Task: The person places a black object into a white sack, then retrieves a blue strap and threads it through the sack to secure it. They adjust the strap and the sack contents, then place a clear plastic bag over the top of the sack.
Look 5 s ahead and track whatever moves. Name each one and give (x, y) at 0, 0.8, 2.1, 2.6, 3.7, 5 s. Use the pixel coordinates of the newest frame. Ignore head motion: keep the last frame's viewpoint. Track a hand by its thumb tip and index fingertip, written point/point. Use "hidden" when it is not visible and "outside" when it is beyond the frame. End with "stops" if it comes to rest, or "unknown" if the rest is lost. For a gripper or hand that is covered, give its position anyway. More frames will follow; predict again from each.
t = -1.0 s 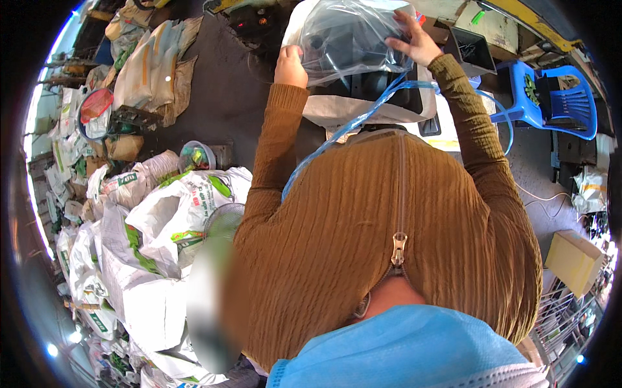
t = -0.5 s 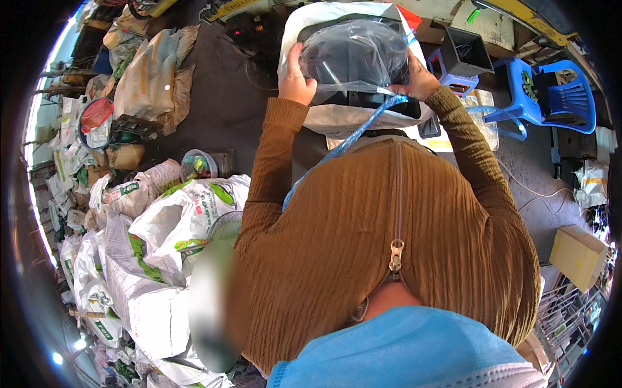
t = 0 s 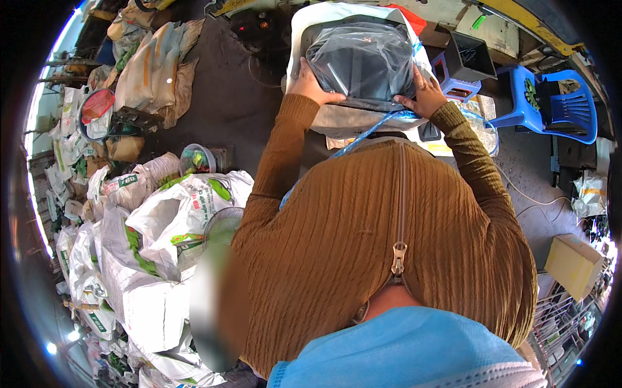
black object wrapped in clear plastic bag: (360, 64) (360, 63) (363, 61) hidden (373, 64) (360, 67)
blue plastic strap: (385, 119) (385, 119) (541, 83) (453, 53) stops
left hand: (341, 99)/(301, 59) (358, 84)/(300, 50) (353, 87)/(298, 57) unknown
right hand: (396, 99)/(413, 64) (391, 97)/(410, 56) (527, 93)/(528, 91) (421, 82)/(420, 66) (322, 41)/(336, 37) (415, 81)/(419, 65)

